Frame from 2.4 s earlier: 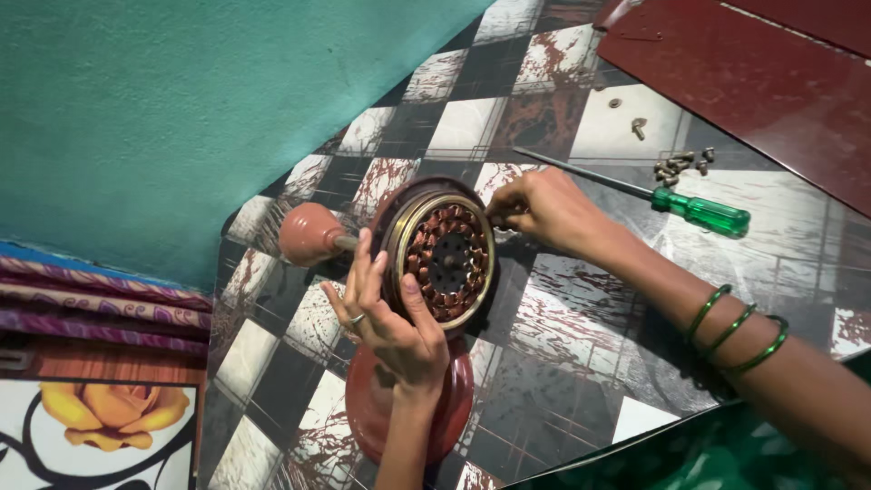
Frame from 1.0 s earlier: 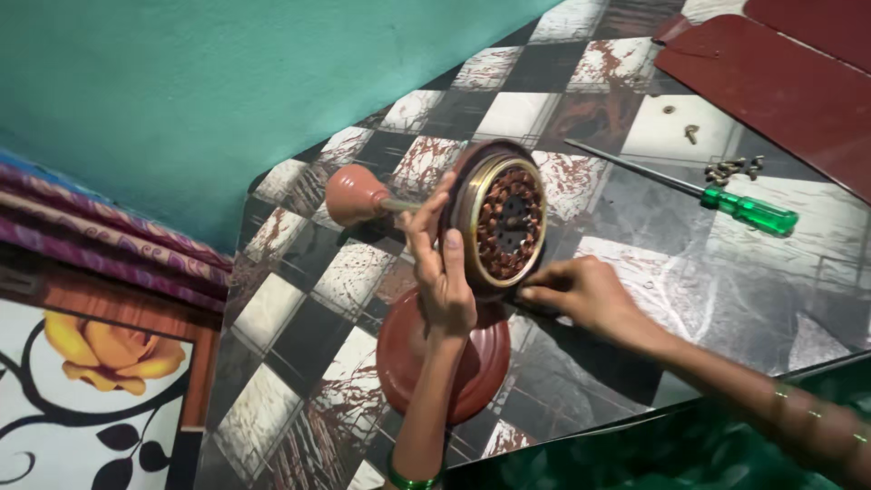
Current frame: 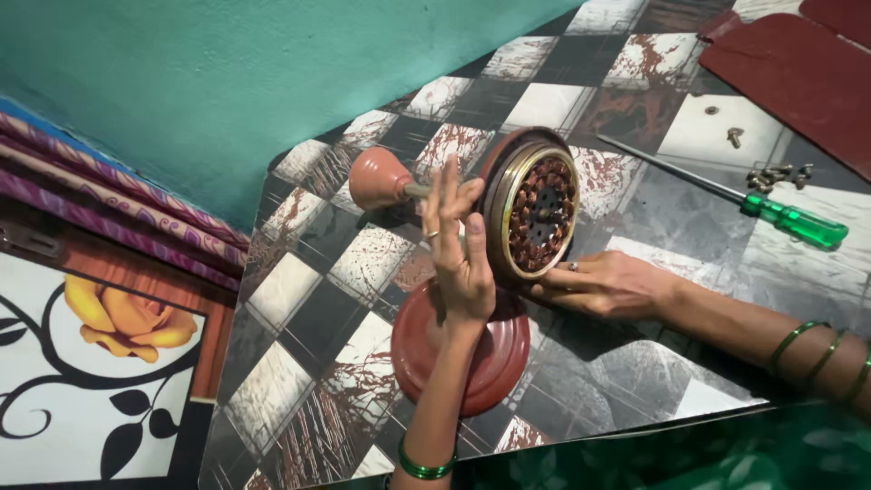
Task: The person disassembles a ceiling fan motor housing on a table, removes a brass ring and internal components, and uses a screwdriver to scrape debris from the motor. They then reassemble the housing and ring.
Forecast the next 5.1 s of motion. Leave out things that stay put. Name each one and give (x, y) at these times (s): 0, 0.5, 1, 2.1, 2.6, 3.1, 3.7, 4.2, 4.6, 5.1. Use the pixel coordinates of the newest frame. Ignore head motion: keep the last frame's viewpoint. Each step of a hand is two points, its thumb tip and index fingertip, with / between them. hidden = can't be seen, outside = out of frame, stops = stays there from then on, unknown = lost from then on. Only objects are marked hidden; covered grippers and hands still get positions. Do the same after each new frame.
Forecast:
ceiling fan motor with copper coils and downrod: (531, 207) (535, 203) (529, 190) (523, 193) (525, 194) (515, 188) (500, 207) (498, 194) (495, 203) (503, 204)
small dark crumpled rag: (528, 289) (590, 254) (502, 197) (508, 155) (503, 182) (492, 253) (493, 148) (467, 249) (486, 178) (508, 150)
left hand: (471, 218)/(480, 182) (545, 289)/(478, 173) (535, 285)/(477, 167) (530, 284)/(472, 166) (528, 285)/(470, 171) (519, 267)/(464, 161) (516, 312)/(453, 164) (491, 283)/(444, 167) (495, 287)/(444, 168) (499, 286)/(448, 169)
right hand: (578, 295)/(539, 285) (608, 251)/(596, 237) (504, 208)/(505, 191) (507, 162)/(517, 153) (507, 199)/(514, 189) (506, 268)/(491, 259) (507, 152)/(507, 134) (489, 280)/(471, 265) (527, 176)/(502, 173) (531, 152)/(515, 146)

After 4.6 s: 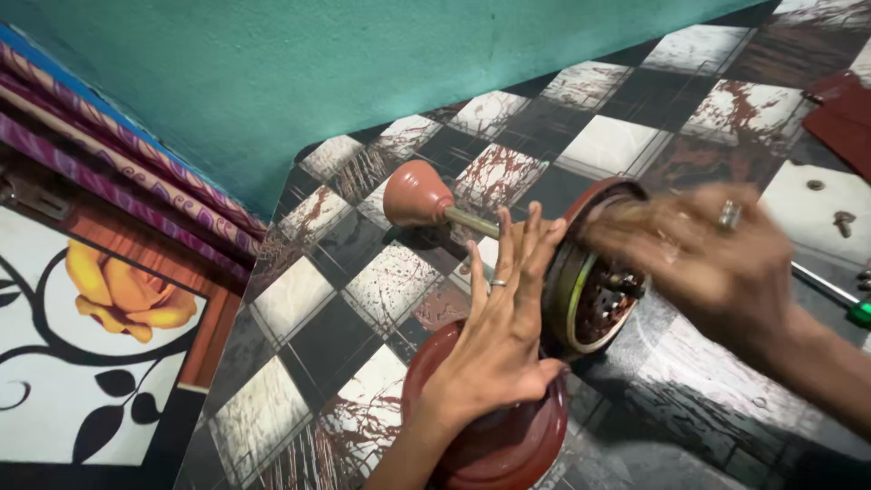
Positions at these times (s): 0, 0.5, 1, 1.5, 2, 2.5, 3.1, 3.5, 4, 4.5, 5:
small dark crumpled rag: (578, 231) (607, 200) (631, 193) (623, 190) (610, 197) (567, 231) (543, 338) (548, 328) (545, 338) (562, 376) (544, 357)
left hand: (567, 359)/(548, 224) (571, 358)/(550, 223) (579, 363)/(552, 222) (577, 364)/(555, 226) (577, 362)/(552, 223) (599, 383)/(546, 225) (565, 376)/(548, 230) (558, 380)/(548, 235) (551, 375)/(548, 237) (570, 387)/(543, 242) (550, 374)/(547, 235)
right hand: (630, 239)/(603, 231) (634, 207)/(618, 199) (674, 228)/(648, 193) (647, 206)/(629, 191) (618, 223)/(617, 200) (590, 258)/(583, 227) (552, 362)/(548, 333) (558, 364)/(548, 324) (564, 376)/(549, 334) (578, 394)/(564, 371) (564, 376)/(552, 354)

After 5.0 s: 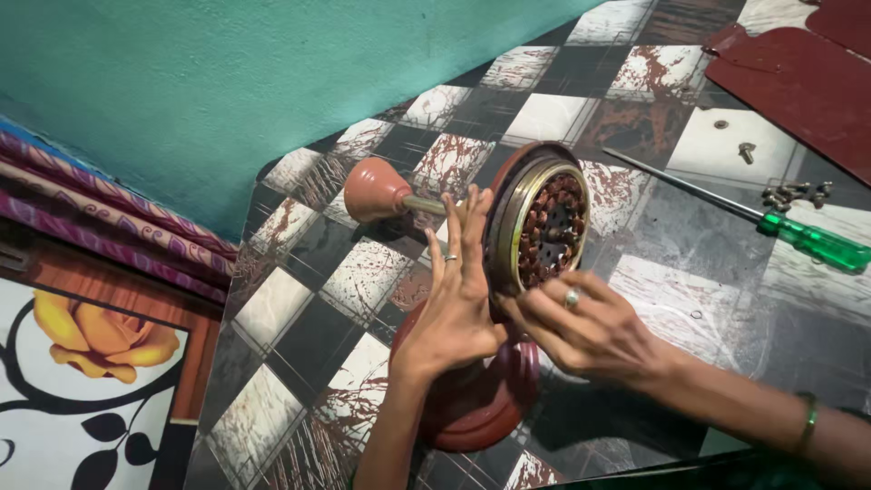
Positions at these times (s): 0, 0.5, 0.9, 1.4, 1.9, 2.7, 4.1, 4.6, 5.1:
small dark crumpled rag: (499, 302) (498, 301) (559, 301) (555, 302) (586, 223) (579, 167) (567, 206) (567, 208) (574, 229)
left hand: (511, 320)/(478, 191) (510, 325)/(476, 196) (533, 346)/(473, 201) (529, 340)/(475, 199) (532, 335)/(477, 200) (526, 299)/(468, 203) (520, 290)/(477, 196) (512, 290)/(472, 203) (510, 288)/(470, 203)
right hand: (521, 316)/(505, 297) (517, 321)/(503, 297) (582, 306)/(581, 302) (560, 319)/(555, 300) (583, 234)/(595, 224) (587, 174)/(582, 160) (577, 217)/(572, 214) (576, 216)/(569, 214) (585, 233)/(585, 223)

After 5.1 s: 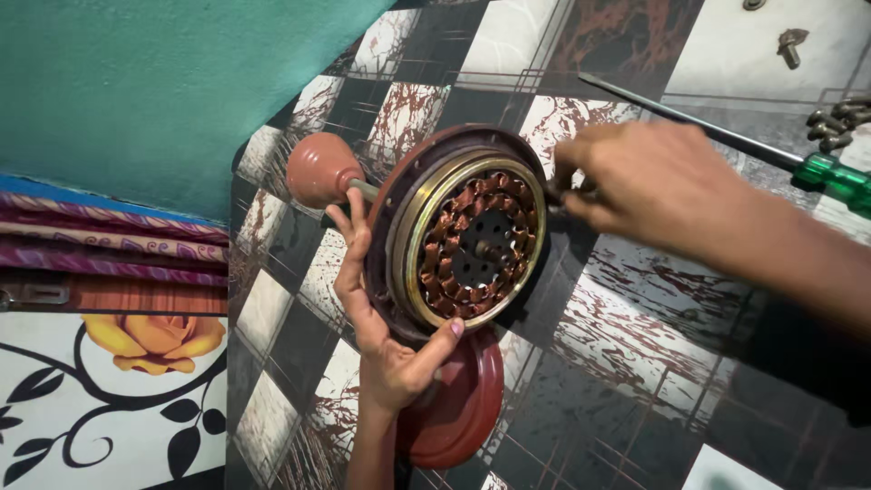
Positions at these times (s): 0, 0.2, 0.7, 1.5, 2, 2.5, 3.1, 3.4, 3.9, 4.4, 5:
ceiling fan motor with copper coils and downrod: (460, 234) (463, 236) (456, 242) (454, 249) (451, 249) (428, 246) (423, 279) (428, 271) (439, 271) (442, 264) (440, 262)
green-handled screwdriver: (772, 157) (772, 157) (772, 157) (772, 157) (772, 157) (772, 157) (754, 152) (787, 290) (777, 317) (770, 299) (780, 362)
small dark crumpled rag: (558, 193) (577, 141) (527, 253) (525, 240) (492, 264) (635, 351) (658, 343) stops
left hand: (459, 314)/(368, 234) (462, 315)/(367, 235) (458, 319)/(361, 238) (455, 326)/(356, 247) (452, 324)/(357, 244) (439, 321)/(335, 245) (438, 337)/(327, 264) (443, 329)/(340, 252) (452, 329)/(341, 250) (451, 325)/(344, 243) (450, 321)/(338, 242)
right hand: (575, 195)/(577, 177) (602, 159)/(596, 123) (546, 275)/(535, 251) (545, 257)/(535, 232) (522, 274)/(495, 258) (667, 360)/(656, 328) (783, 180)/(769, 145) outside/(842, 287) outside/(823, 320) outside/(804, 315) (820, 370)/(785, 351)

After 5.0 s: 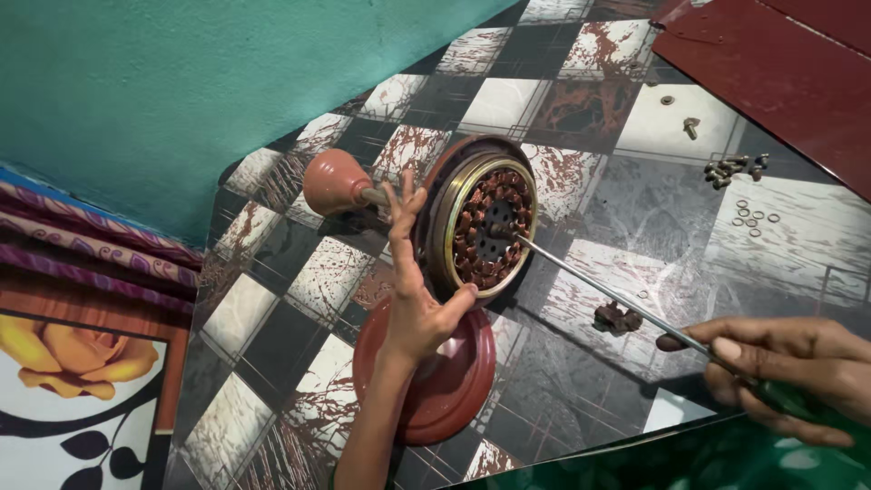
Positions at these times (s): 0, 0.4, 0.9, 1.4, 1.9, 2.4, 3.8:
green-handled screwdriver: (697, 344) (692, 315) (691, 308) (683, 350) (700, 343) (681, 333) (687, 359)
right hand: (722, 344)/(699, 340) (743, 361)/(705, 319) (745, 355)/(698, 315) (710, 368)/(677, 339) (724, 362)/(702, 335) (722, 385)/(684, 333) (712, 394)/(687, 352)

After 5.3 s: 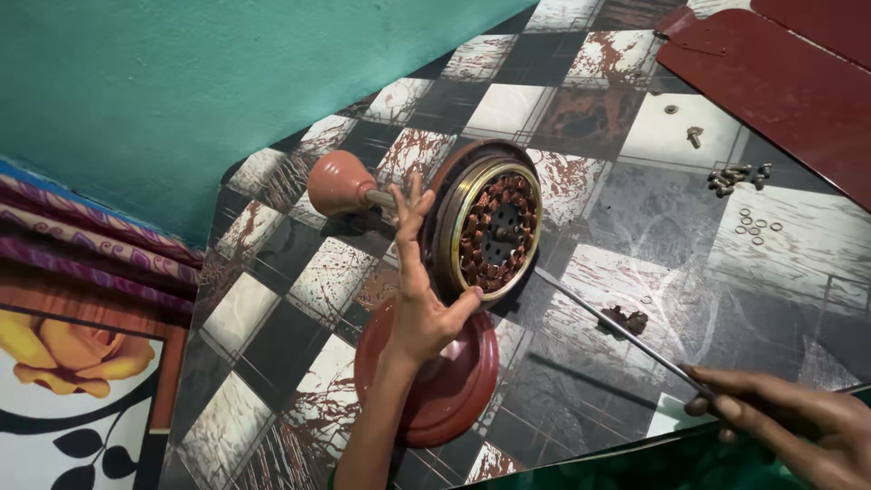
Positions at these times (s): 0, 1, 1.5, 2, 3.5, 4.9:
green-handled screwdriver: (700, 388) (815, 295) (805, 194) (774, 216) (727, 260) (703, 262)
right hand: (727, 409)/(701, 384) (820, 274)/(790, 255) (842, 223)/(815, 194) (760, 271)/(740, 249) (733, 286)/(771, 270) (771, 186)/(760, 142)

